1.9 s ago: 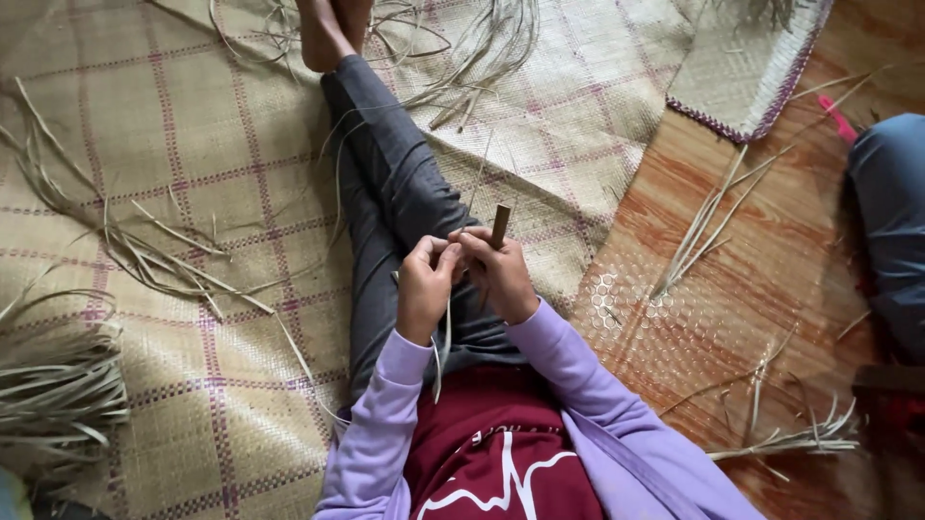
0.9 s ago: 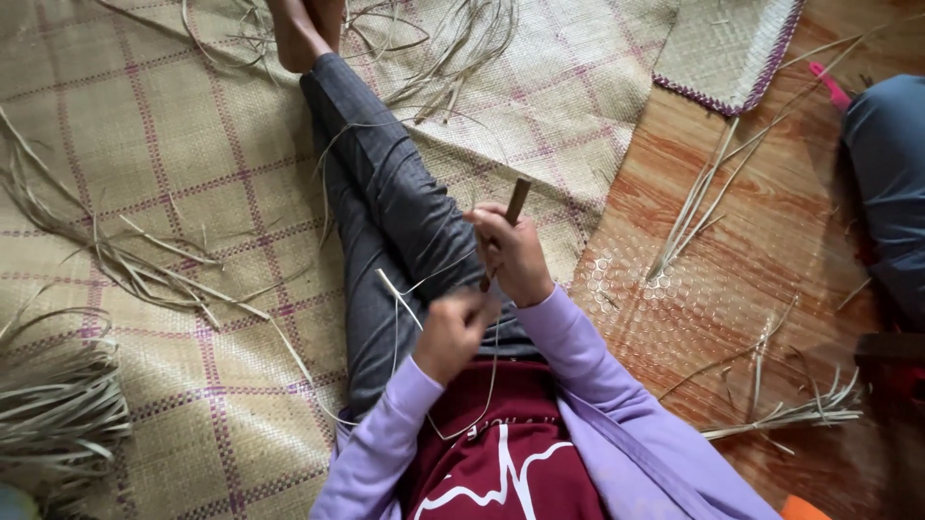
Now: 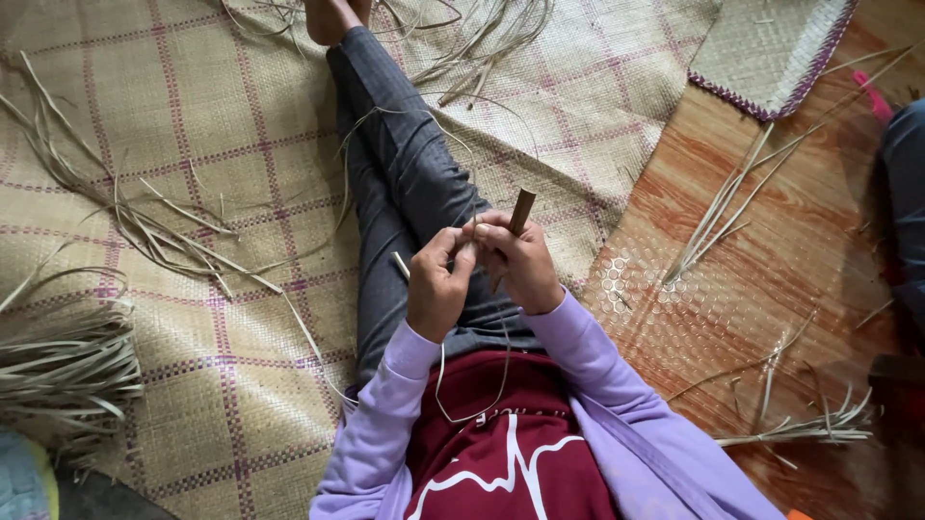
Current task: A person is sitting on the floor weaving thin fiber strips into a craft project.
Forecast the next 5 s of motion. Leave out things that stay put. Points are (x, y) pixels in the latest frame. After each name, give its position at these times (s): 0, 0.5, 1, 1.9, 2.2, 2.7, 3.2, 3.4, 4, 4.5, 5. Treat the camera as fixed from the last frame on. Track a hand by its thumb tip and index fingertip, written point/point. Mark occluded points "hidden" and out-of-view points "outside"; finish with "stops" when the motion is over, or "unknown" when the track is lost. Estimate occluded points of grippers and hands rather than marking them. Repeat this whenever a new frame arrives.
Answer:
flat brown bamboo scraper stick: (515, 234) (525, 224) (605, 205) (503, 251) (649, 158) (514, 235) (473, 233) (481, 240) (578, 184) (473, 249) (581, 203)
long pale fiber strip: (476, 238) (488, 257) (495, 304) (480, 255) (465, 246) (463, 253) (450, 246) (466, 256) (454, 266) (465, 275) (470, 259)
left hand: (473, 240)/(481, 249) (486, 278)/(489, 286) (490, 273)/(498, 284) (472, 260)/(485, 262) (440, 261)/(447, 264) (462, 260)/(458, 262) (457, 249)/(455, 256) (463, 264)/(460, 273) (401, 294)/(395, 303) (467, 286)/(464, 298) (387, 299)/(382, 322)
right hand: (479, 227)/(468, 222) (494, 215)/(487, 210) (577, 176)/(569, 170) (506, 256)/(485, 234) (622, 143)/(615, 148) (473, 239)/(486, 242) (454, 221)/(476, 239) (466, 217)/(485, 238) (568, 158)/(576, 179) (459, 231)/(477, 258) (576, 173)/(570, 197)

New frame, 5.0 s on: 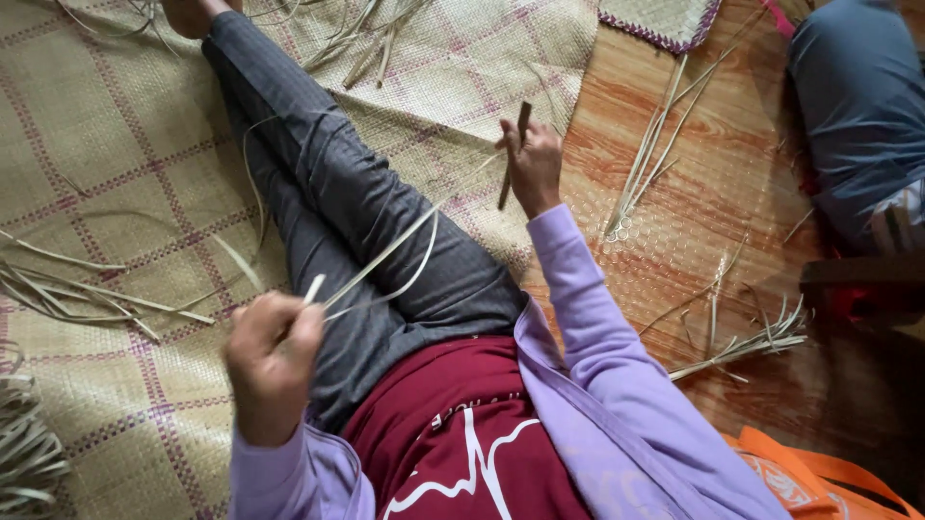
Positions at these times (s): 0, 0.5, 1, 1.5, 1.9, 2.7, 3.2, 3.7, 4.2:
flat brown bamboo scraper stick: (515, 155) (422, 224) (417, 246) (455, 189) (512, 152) (448, 190) (517, 131) (418, 241) (518, 159)
long pale fiber strip: (405, 238) (417, 260) (423, 290) (424, 250) (401, 257) (418, 265) (402, 248) (412, 281) (348, 259)
left hand: (315, 304)/(314, 331) (414, 258)/(410, 263) (415, 269)/(413, 278) (400, 291)/(397, 320) (313, 349)/(319, 365) (390, 331)/(384, 351) (336, 346)/(329, 369) (406, 305)/(400, 321) (315, 344)/(313, 364)
right hand: (503, 123)/(502, 150) (399, 230)/(407, 235) (390, 236)/(429, 252) (431, 168)/(458, 189) (496, 117)/(516, 149) (422, 161)/(447, 185) (500, 109)/(511, 135) (388, 219)/(405, 226) (521, 115)/(520, 150)

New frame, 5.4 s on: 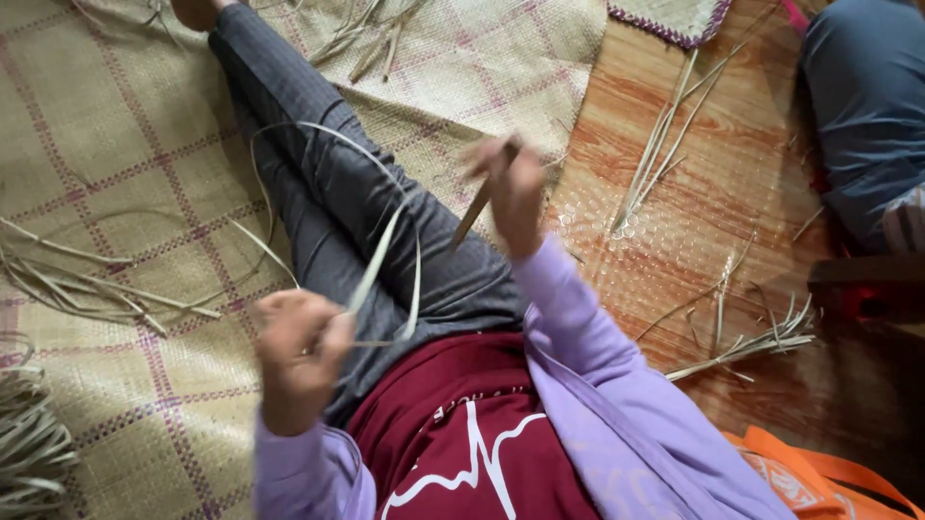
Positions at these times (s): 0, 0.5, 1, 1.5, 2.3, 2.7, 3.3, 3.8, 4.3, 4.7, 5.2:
flat brown bamboo scraper stick: (484, 195) (449, 205) (548, 147) (384, 258) (475, 232) (396, 260) (427, 245) (452, 229) (406, 229) (380, 253) (461, 224)
long pale fiber strip: (373, 267) (406, 279) (326, 244) (385, 251) (359, 255) (394, 240) (373, 268) (386, 254) (382, 250) (387, 243) (362, 248)
left hand: (344, 320)/(341, 343) (379, 329)/(375, 351) (320, 292)/(320, 298) (377, 271)/(373, 272) (260, 297)/(256, 301) (383, 275)/(381, 266) (349, 283)/(344, 286) (358, 275)/(357, 279) (369, 267)/(366, 270) (376, 261)/(372, 265) (258, 280)/(251, 282)
right hand: (492, 151)/(474, 162) (430, 176)/(453, 200) (505, 141)/(506, 156) (386, 262)/(391, 280) (465, 205)/(479, 234) (397, 257)/(411, 281) (431, 232)/(442, 263) (443, 203)/(451, 225) (413, 249)/(417, 255) (382, 253)/(394, 279) (460, 204)/(477, 241)

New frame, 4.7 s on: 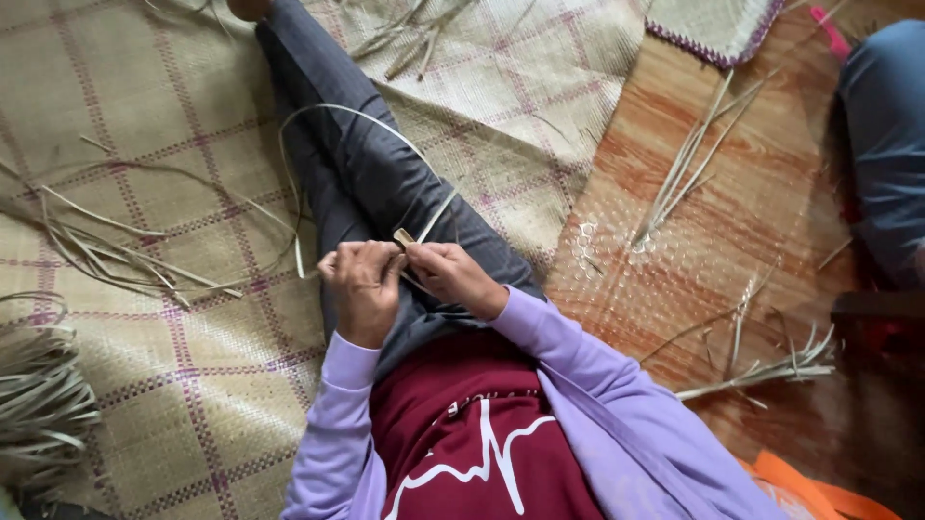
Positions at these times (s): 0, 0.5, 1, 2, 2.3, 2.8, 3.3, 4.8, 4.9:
flat brown bamboo scraper stick: (410, 247) (494, 227) (425, 258) (464, 252) (461, 257) (473, 260) (485, 200) (464, 231) (453, 233)
long pale fiber strip: (419, 238) (392, 241) (403, 245) (424, 256) (425, 255) (447, 270) (458, 277) (434, 250) (426, 242)
left hand: (407, 255)/(402, 258) (288, 263)/(281, 263) (428, 272)/(422, 278) (441, 269)/(440, 267) (438, 271)/(439, 276) (453, 291)/(452, 297) (463, 314)/(457, 317) (438, 279)/(445, 275) (424, 262)/(427, 253)
right hand: (413, 248)/(422, 274) (495, 208)/(508, 245) (430, 261)/(440, 286) (435, 252)/(435, 252) (436, 254)/(430, 251) (449, 240)/(442, 236) (461, 175)/(455, 172) (436, 238)/(434, 239) (430, 245)/(426, 247)

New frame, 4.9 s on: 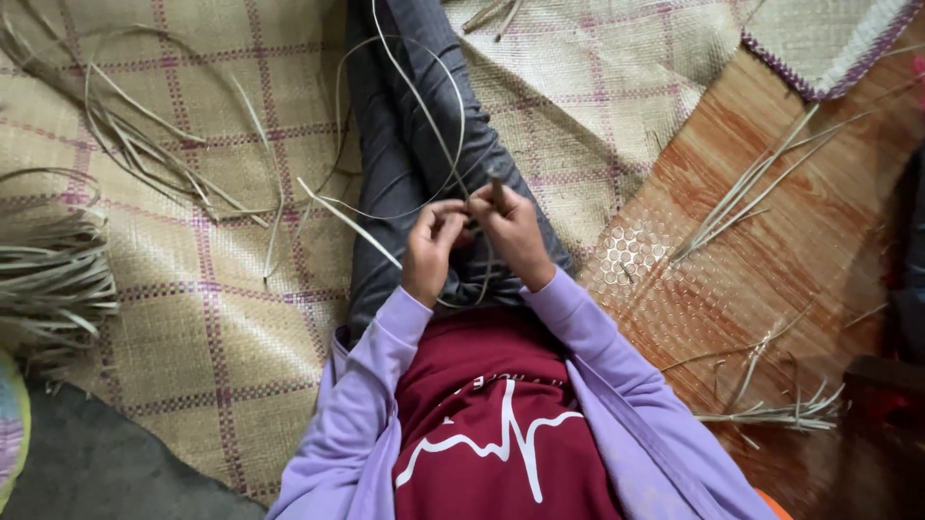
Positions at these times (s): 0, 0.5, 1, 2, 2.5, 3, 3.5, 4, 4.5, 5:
flat brown bamboo scraper stick: (499, 196) (468, 195) (473, 193) (439, 235) (483, 155) (500, 159) (482, 168) (482, 170) (474, 189) (523, 178)
long pale fiber strip: (468, 199) (452, 193) (452, 193) (410, 187) (438, 145) (453, 152) (454, 160) (462, 169) (441, 179) (481, 176)
left hand: (461, 220)/(465, 211) (456, 203)/(455, 197) (455, 198)/(456, 193) (391, 125)/(394, 124) (439, 149)/(438, 142) (456, 161)/(454, 155) (455, 169)/(452, 163) (458, 174)/(463, 167) (343, 47)/(352, 40) (485, 186)/(482, 189)
right hand: (472, 204)/(467, 204) (465, 213)/(458, 210) (464, 211)/(458, 212) (430, 242)/(439, 250) (449, 171)/(449, 170) (465, 168)/(462, 173) (460, 181)/(456, 180) (463, 186)/(462, 186) (468, 210)/(465, 213) (486, 173)/(483, 170)

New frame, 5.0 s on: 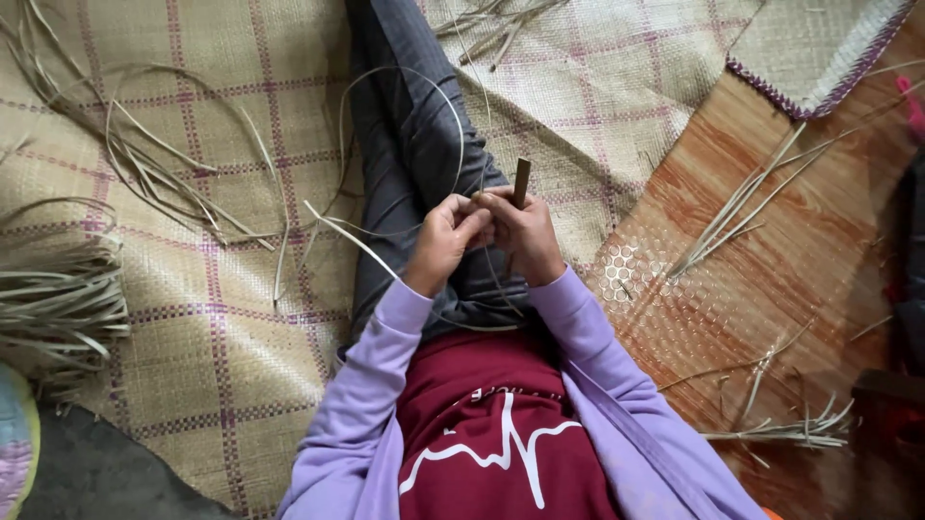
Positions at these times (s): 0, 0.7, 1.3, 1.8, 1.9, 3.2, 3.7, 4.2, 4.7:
flat brown bamboo scraper stick: (519, 199) (525, 205) (524, 198) (544, 184) (529, 194) (578, 197) (574, 196) (523, 206) (515, 212)
long pale fiber strip: (480, 199) (492, 199) (498, 225) (521, 252) (489, 190) (473, 163) (423, 154) (480, 210) (471, 211)
left hand: (485, 209)/(482, 212) (491, 203)/(490, 212) (499, 243)/(495, 251) (490, 260)/(496, 270) (474, 208)/(482, 202) (507, 182)/(517, 168) (457, 180)/(470, 151) (478, 216)/(476, 215) (471, 219)/(471, 223)
right hand: (483, 196)/(481, 194) (498, 194)/(492, 192) (505, 184)/(496, 176) (518, 170)/(513, 170) (496, 185)/(494, 184) (551, 185)/(557, 186) (554, 171)/(550, 166) (486, 204)/(483, 199) (483, 210)/(482, 205)

